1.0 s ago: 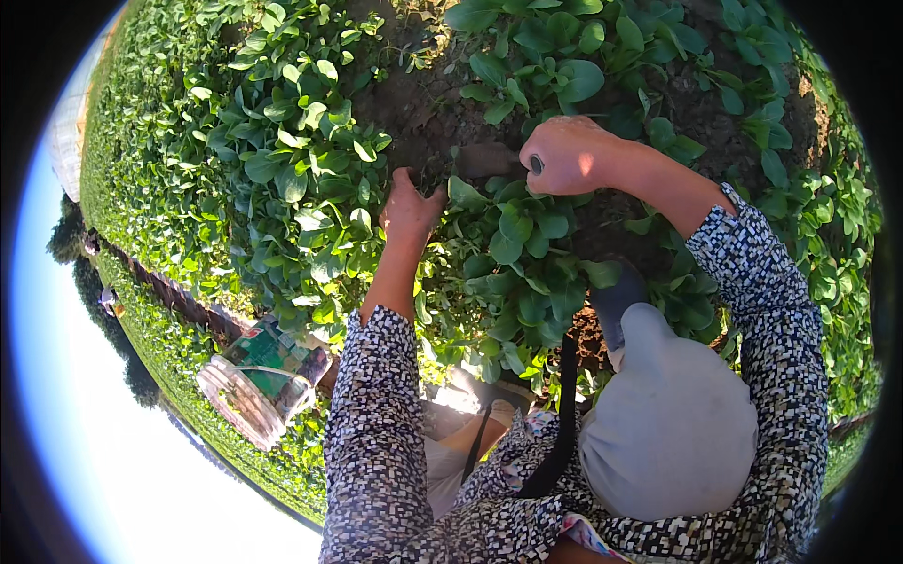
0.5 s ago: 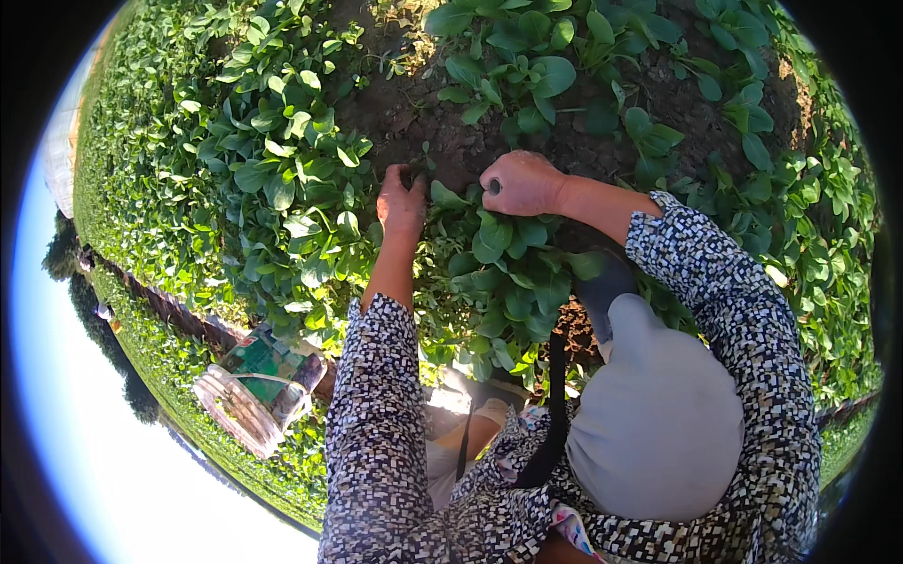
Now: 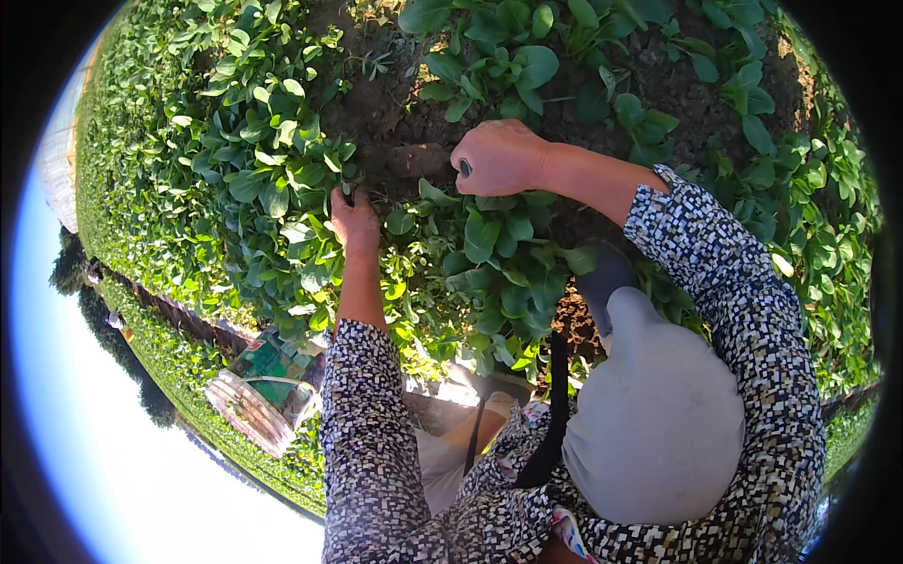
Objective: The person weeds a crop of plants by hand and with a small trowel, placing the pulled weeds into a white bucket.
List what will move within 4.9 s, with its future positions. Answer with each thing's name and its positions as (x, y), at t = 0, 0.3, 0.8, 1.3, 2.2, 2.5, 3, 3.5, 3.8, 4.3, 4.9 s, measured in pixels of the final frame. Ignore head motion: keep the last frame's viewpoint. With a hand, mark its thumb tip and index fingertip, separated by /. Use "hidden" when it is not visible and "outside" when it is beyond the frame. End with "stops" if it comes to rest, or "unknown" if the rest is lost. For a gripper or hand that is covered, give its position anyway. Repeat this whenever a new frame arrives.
small metal hand trowel: (426, 161) (410, 178) (410, 173) (406, 185) (393, 170) (391, 163) (402, 166) (448, 153) (488, 186) (497, 176) (483, 181)
small bunch of green weeds: (347, 190) (361, 174) (352, 182) (348, 189) (335, 164) (346, 167) (350, 169) (349, 170) (410, 162) (415, 157) (416, 171)
left hand: (364, 185)/(358, 184) (373, 176)/(353, 171) (366, 183)/(357, 179) (366, 181)/(361, 178) (349, 164)/(342, 160) (354, 170)/(348, 161) (369, 175)/(357, 171) (355, 179)/(354, 169) (415, 172)/(414, 180) (451, 185)/(417, 186) (432, 199)/(420, 197)
right hand: (471, 181)/(476, 176) (445, 204)/(452, 196) (458, 204)/(455, 197) (443, 205)/(442, 198) (436, 196)/(436, 189) (420, 198)/(424, 195) (433, 187)/(440, 182) (490, 181)/(508, 175) (548, 220)/(556, 211) (555, 213)/(570, 206) (535, 198)/(549, 191)

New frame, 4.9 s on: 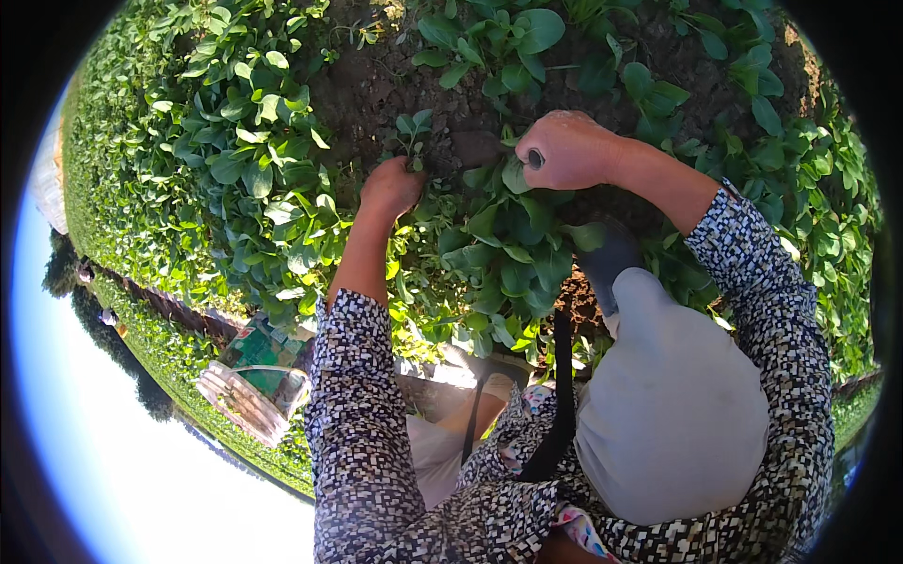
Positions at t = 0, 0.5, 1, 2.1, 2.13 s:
small metal hand trowel: (485, 149) (482, 142) (515, 170) (504, 180) (499, 181)
small bunch of green weeds: (411, 141) (412, 134) (448, 143) (451, 146) (452, 151)
left hand: (428, 171)/(415, 169) (415, 165)/(402, 162) (444, 164)/(431, 153) (459, 188)/(431, 172) (455, 190)/(429, 175)
right hand: (541, 169)/(556, 162) (533, 164)/(540, 160) (572, 194)/(585, 188) (552, 214)/(562, 211) (545, 215)/(556, 212)

